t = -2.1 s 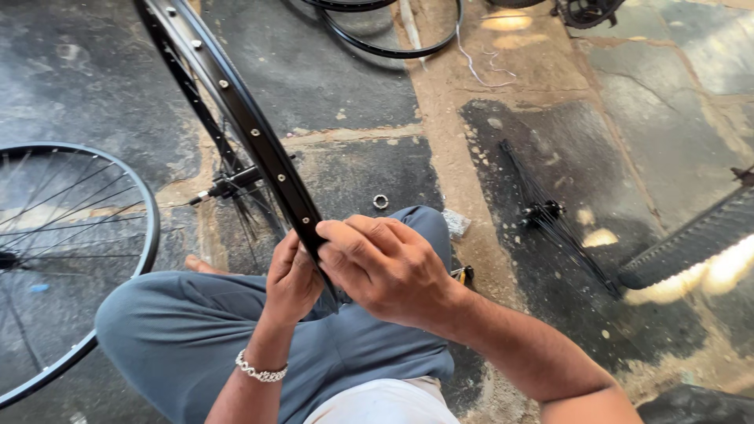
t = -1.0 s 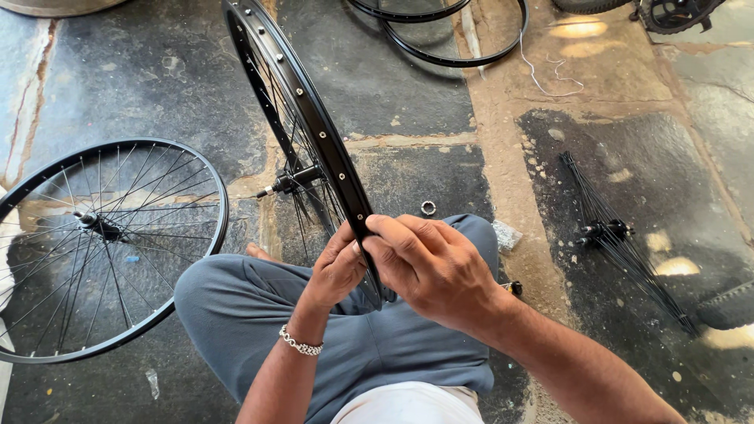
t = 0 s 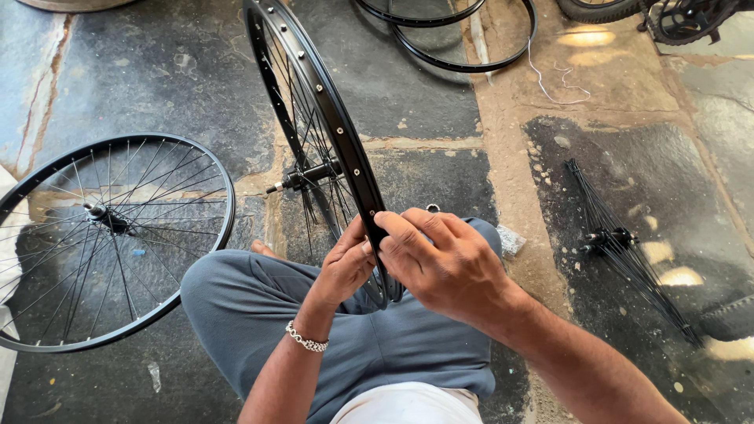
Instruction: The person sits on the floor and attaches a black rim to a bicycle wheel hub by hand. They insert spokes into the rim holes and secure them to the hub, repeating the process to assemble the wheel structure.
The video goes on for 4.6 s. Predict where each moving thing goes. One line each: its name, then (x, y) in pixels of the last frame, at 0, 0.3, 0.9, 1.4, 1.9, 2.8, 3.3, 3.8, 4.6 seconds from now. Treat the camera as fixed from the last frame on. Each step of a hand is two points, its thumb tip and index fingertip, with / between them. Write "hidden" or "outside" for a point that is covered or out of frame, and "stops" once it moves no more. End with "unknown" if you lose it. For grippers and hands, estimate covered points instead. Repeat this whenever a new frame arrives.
partly laced black bicycle wheel: (323, 168) (321, 168) (322, 168) (321, 168) (320, 169) (323, 169) (343, 163) (366, 150) (361, 152)
left hand: (367, 243)/(382, 212) (367, 241)/(384, 215) (367, 244)/(384, 225) (369, 243)/(380, 215) (363, 245)/(377, 216) (366, 234)/(385, 223) (396, 226)/(414, 225) (413, 205)/(395, 177) (374, 219)/(387, 231)
right hand: (390, 256)/(389, 240) (383, 255)/(389, 236) (384, 263)/(386, 239) (387, 259)/(386, 235) (385, 257)/(386, 239) (385, 254)/(384, 234) (398, 312)/(410, 275) (417, 286)/(424, 271) (406, 270)/(405, 271)

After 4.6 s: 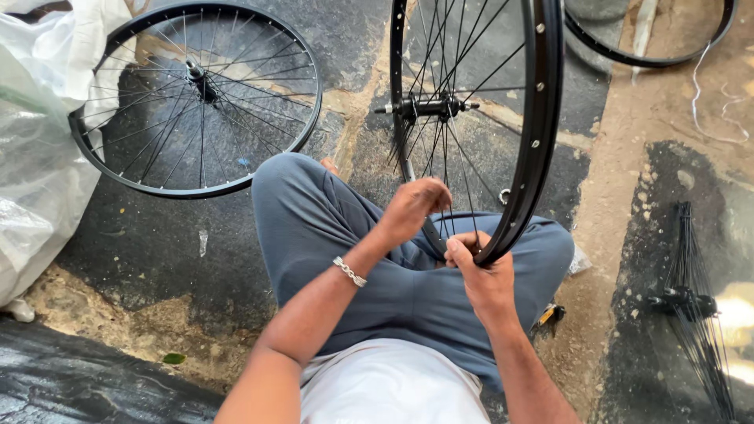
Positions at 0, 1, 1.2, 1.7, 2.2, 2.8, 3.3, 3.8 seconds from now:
partly laced black bicycle wheel: (459, 108) (459, 110) (456, 109) (450, 87) (403, 126) (401, 99) (403, 99) (428, 96)
left hand: (441, 182)/(448, 199) (409, 132)/(409, 133) (407, 153)/(405, 150) (411, 145)/(405, 142) (399, 178)/(409, 166) (320, 197)/(330, 197) (314, 202)/(328, 193) (413, 173)/(434, 160)
right hand: (451, 244)/(450, 245) (441, 248)/(444, 246) (445, 247)/(448, 245) (451, 205)/(451, 205) (389, 253)/(406, 246) (547, 258)/(557, 248) (529, 258)/(526, 246) (535, 237)/(537, 231)

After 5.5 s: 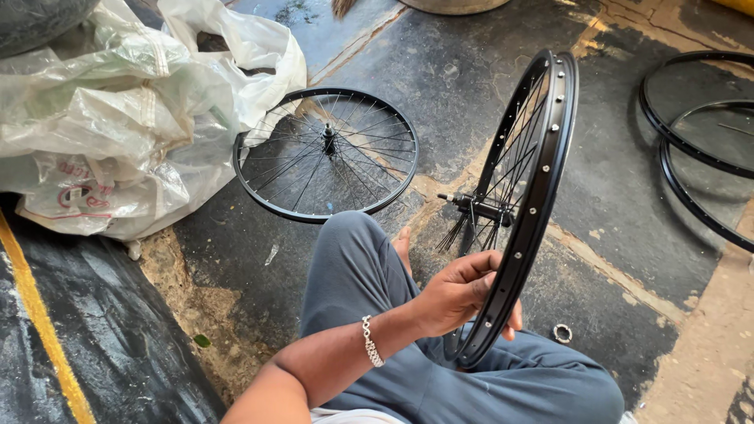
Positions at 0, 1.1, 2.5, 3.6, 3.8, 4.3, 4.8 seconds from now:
partly laced black bicycle wheel: (507, 212) (484, 222) (504, 217) (510, 215) (511, 216) (507, 215) (499, 213)
left hand: (487, 274)/(501, 290) (477, 300)/(487, 314) (530, 301)/(545, 311) (541, 293)/(564, 303) (529, 297)/(551, 310) (523, 297)/(543, 306) (503, 290)/(524, 305)
right hand: (585, 399)/(595, 403) (549, 380)/(545, 368) (535, 327)/(544, 313) (537, 327)/(550, 312) (536, 322)/(554, 317) (527, 316)/(547, 312) (493, 399)/(503, 403)

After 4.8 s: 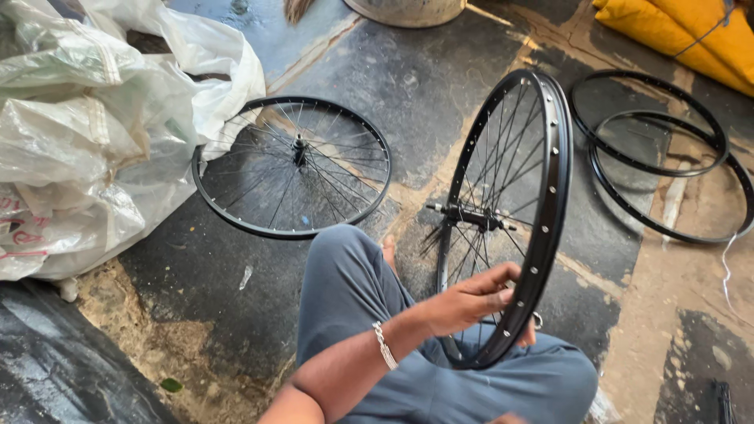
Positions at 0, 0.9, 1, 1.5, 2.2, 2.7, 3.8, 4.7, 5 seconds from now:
partly laced black bicycle wheel: (495, 218) (484, 226) (481, 226) (490, 229) (497, 231) (501, 232) (514, 240) (507, 238) (509, 235)
small silver spoke nipple: hidden hidden hidden hidden hidden hidden (538, 381) (513, 332) (507, 327)
left hand: (507, 288)/(525, 298) (485, 287)/(497, 309) (482, 284)/(491, 318) (500, 289)/(518, 303) (485, 334)/(493, 315) (505, 317)/(501, 295) (506, 308)/(514, 324) (505, 300)/(510, 317) (510, 303)/(515, 319)
right hand: (487, 389)/(495, 392) outside outside/(450, 421) (471, 365)/(474, 378) (495, 362)/(501, 359) (501, 362)/(511, 362) (541, 385)/(544, 376) (507, 341)/(523, 337) (504, 333)/(519, 328)

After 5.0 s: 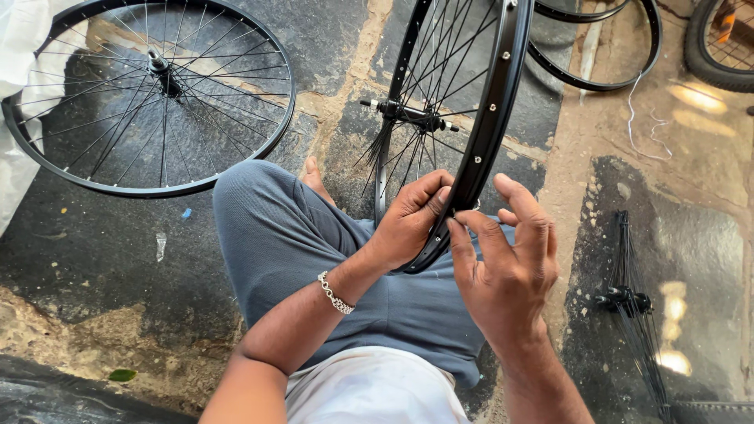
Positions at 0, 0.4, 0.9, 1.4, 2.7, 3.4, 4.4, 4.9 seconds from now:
partly laced black bicycle wheel: (438, 118) (442, 112) (442, 104) (423, 116) (402, 91) (403, 100) (386, 101) (321, 108)
left hand: (452, 190)/(459, 204) (456, 186)/(463, 192) (466, 173)/(483, 167) (407, 200)/(424, 176) (352, 195)/(371, 190) (357, 201)/(376, 177) (298, 191)/(301, 210) (252, 209)/(213, 222)
right hand: (450, 222)/(464, 213) (464, 217)/(472, 205) (475, 197)/(475, 186) (432, 213)/(442, 191) (395, 197)/(407, 168) (399, 200)/(409, 184) (488, 276)/(494, 267) (495, 266)/(497, 265)

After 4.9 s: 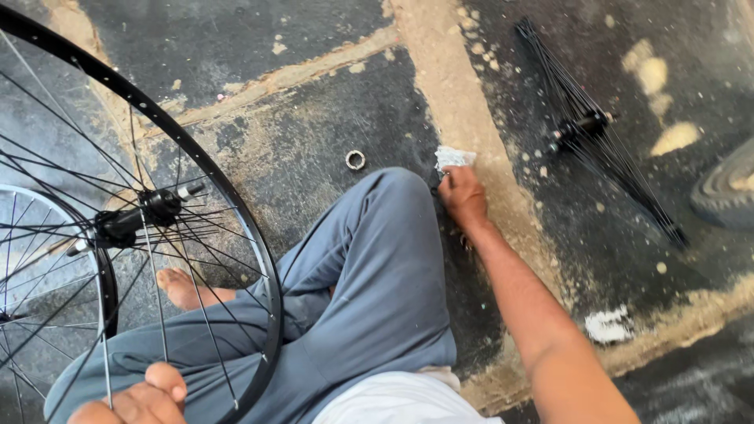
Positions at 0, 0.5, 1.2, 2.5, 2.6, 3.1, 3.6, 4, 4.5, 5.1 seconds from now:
partly laced black bicycle wheel: (130, 221) (120, 239) (119, 219) (165, 152) (181, 129) (200, 131) (189, 131) (183, 145) (176, 161) (185, 152)
left hand: (156, 376)/(137, 414) outside (178, 308)/(208, 241) (292, 123)/(166, 88) (259, 155)/(175, 150) (228, 175)/(219, 189) (217, 178)/(205, 193) (227, 202)/(210, 215) (271, 205)/(269, 190) (193, 174)/(195, 182)
right hand: (444, 174)/(446, 170) (447, 123)/(449, 127) (485, 84)/(477, 81) (395, 195)/(399, 195) (370, 227)/(382, 207) (344, 250)/(364, 239) (315, 229)/(336, 216) (302, 230)/(328, 217) (311, 245)/(328, 241) (302, 252)/(323, 259)

